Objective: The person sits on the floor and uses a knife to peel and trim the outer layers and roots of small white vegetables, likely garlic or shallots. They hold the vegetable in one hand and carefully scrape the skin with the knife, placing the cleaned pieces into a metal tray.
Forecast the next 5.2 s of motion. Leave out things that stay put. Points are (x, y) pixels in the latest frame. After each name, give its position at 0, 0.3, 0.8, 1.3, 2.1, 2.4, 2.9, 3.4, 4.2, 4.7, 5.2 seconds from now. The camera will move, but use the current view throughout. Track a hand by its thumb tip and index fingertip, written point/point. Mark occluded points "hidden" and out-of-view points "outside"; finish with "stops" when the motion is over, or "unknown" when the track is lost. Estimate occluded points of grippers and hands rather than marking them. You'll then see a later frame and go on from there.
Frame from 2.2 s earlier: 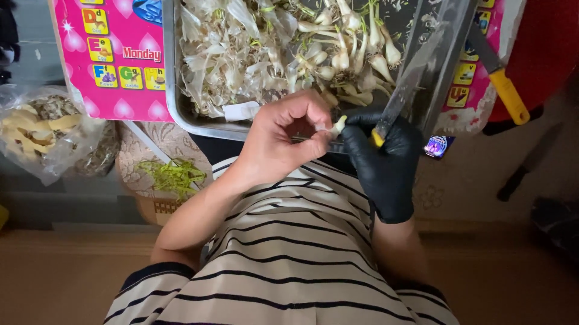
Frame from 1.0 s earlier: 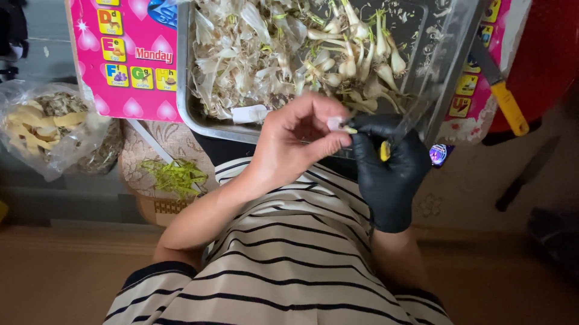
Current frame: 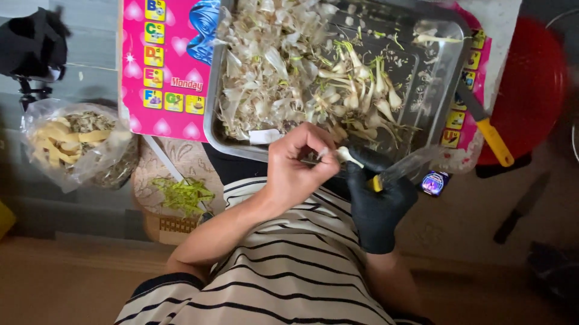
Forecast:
yellow-handled knife with pointed blade: (394, 172) (412, 160) (406, 170) (386, 179) (396, 159) (401, 162) (415, 169) (401, 170) (386, 183) (394, 181) (411, 163)
left hand: (336, 149)/(330, 157) (331, 145)/(328, 135) (352, 153)/(354, 149) (339, 154)/(341, 160) (336, 154)/(338, 152) (331, 156)/(332, 154) (343, 149)/(349, 147) (339, 151)/(349, 146) (332, 160)/(343, 147) (332, 154)/(344, 149) (350, 161)/(346, 146)
right hand: (351, 157)/(357, 155) (361, 168)/(361, 157) (370, 157)/(367, 153) (349, 157)/(362, 153) (348, 177)/(353, 161) (342, 169)/(357, 159) (358, 162)/(369, 159) (345, 163)/(356, 159) (341, 163)/(347, 161) (335, 160)/(348, 161) (352, 161)/(364, 156)

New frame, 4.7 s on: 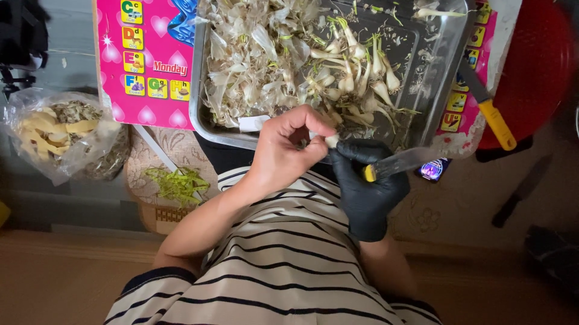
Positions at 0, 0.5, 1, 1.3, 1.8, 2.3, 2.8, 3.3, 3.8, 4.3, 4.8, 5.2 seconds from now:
yellow-handled knife with pointed blade: (391, 165) (408, 146) (401, 157) (397, 161) (394, 158) (409, 134) (415, 136) (417, 136) (415, 137) (399, 146) (336, 154) (335, 154)
small white shallot bulb: (332, 141) (340, 136) (340, 139) (339, 143) (336, 144) (351, 152) (360, 142) (361, 141) (360, 141) (333, 131) (321, 148) (319, 150)
left hand: (326, 139)/(338, 133) (345, 146)/(340, 130) (334, 139)/(335, 131) (329, 140)/(334, 134) (327, 142)/(333, 138) (331, 138)/(335, 123) (305, 81)/(316, 90) (299, 92)/(302, 94) (314, 107)/(305, 112) (342, 139)/(342, 125) (334, 144)/(343, 136) (332, 142)/(340, 136)
right hand: (329, 146)/(343, 146) (346, 146)/(359, 140) (340, 147)/(359, 147) (339, 149)/(357, 150) (341, 152)/(352, 147) (363, 145)/(359, 145) (365, 149)/(369, 146) (362, 149)/(370, 157) (352, 152)/(366, 159) (360, 150)/(359, 139) (345, 168)/(346, 134) (343, 168)/(345, 139)

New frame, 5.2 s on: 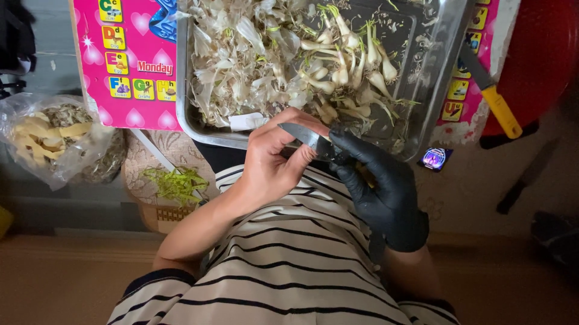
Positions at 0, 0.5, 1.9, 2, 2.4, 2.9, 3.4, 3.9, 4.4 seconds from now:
yellow-handled knife with pointed blade: (329, 152) (326, 151) (393, 137) (402, 136) (416, 133) (413, 132) (338, 128) (338, 138) (329, 152)
small white shallot bulb: (310, 149) (315, 149) (317, 106) (331, 40) hidden hidden hidden hidden hidden
small white shallot bulb with green sprout: (388, 69) (388, 69) (388, 69) (388, 69) (388, 69) (352, 90) (316, 112) (302, 119) (297, 117)
left hand: (323, 140)/(332, 133) (331, 145)/(335, 140) (310, 82)/(319, 74) (337, 39)/(331, 42) outside/(401, 12) (371, 51)/(378, 38) (298, 126)/(311, 104) (307, 138)/(302, 109) (309, 131)/(300, 109)
right hand: (338, 165)/(339, 135) (337, 163)/(336, 147) (397, 144)/(387, 106) (406, 145)/(394, 105) (421, 141)/(408, 105) (429, 146)/(399, 139) (339, 149)/(337, 97) (347, 143)/(340, 108) (337, 156)/(328, 115)

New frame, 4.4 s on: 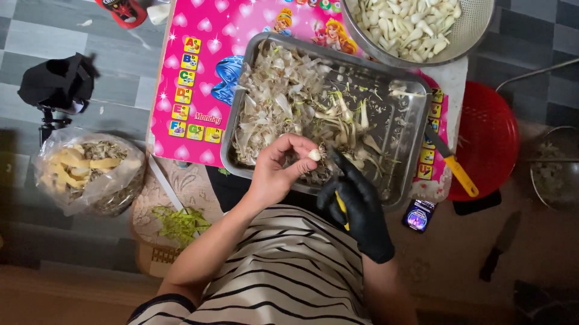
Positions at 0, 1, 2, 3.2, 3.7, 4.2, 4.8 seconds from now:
yellow-handled knife with pointed blade: (335, 182) (326, 169) (351, 171) (328, 172) (332, 175) (323, 177) (323, 172)
left hand: (322, 165)/(317, 150) (321, 168)/(315, 159) (319, 165)/(323, 152) (323, 163)/(327, 163) (320, 166)/(323, 161) stops
right hand: (341, 186)/(335, 157) (333, 184)/(331, 158) (349, 171)/(360, 144) (339, 186)/(331, 165) (336, 192)/(342, 153) (326, 192)/(327, 163) (328, 188)/(327, 167)

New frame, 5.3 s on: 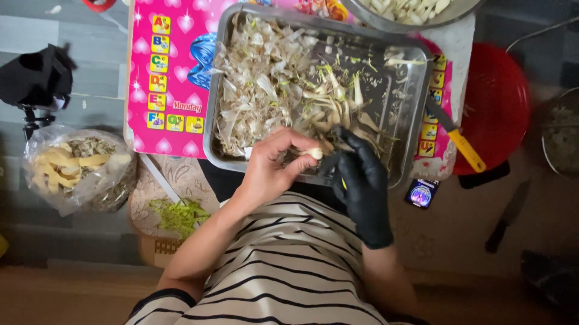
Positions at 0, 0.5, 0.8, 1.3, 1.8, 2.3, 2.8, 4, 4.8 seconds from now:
yellow-handled knife with pointed blade: (338, 160) (320, 157) (351, 156) (334, 168) (316, 163) (305, 158) (303, 154) (333, 141) (325, 152)
small white shallot bulb with green sprout: (314, 153) (303, 151) (305, 149) (283, 130) (289, 142) (279, 151) (278, 153) (309, 149) (307, 145)
left hand: (320, 161)/(316, 149) (314, 160)/(306, 146) (312, 160)/(308, 135) (280, 131)/(272, 105) (307, 147)/(301, 133) (295, 148)/(290, 151) (296, 154)/(292, 159) (303, 144)/(304, 138) (302, 141)/(301, 134)
right hand: (346, 158)/(343, 138) (333, 180)/(325, 157) (355, 163)/(356, 134) (338, 175)/(337, 139) (321, 169)/(319, 136) (318, 174)/(313, 142) (318, 176)/(314, 145) (304, 152)/(317, 145) (305, 148)/(313, 145)

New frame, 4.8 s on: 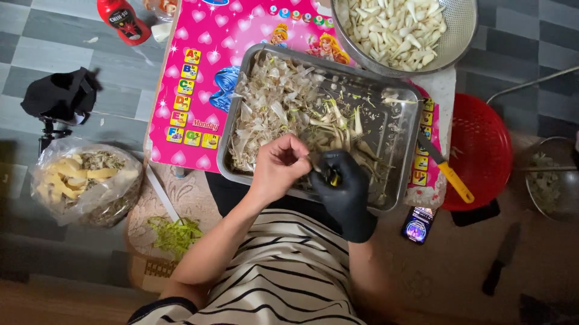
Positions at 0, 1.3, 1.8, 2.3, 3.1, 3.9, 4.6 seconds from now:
yellow-handled knife with pointed blade: (329, 172) (341, 172) (329, 174) (348, 179) (357, 175) (374, 166) (350, 164)
small white shallot bulb with green sprout: (314, 165) (317, 162) (310, 162) (319, 166) (322, 168) (337, 169) (321, 165)
left hand: (309, 162)/(309, 156) (313, 165)/(313, 158) (308, 163)/(308, 159) (310, 166)/(310, 164) (315, 172)/(312, 169) (314, 173)/(313, 169) (306, 171)/(304, 168)
right hand: (312, 167)/(320, 164) (318, 164)/(329, 168) (310, 168)/(319, 170) (329, 170)/(329, 164) (327, 173)/(334, 166) (349, 176)/(349, 169) (330, 181)/(333, 156)

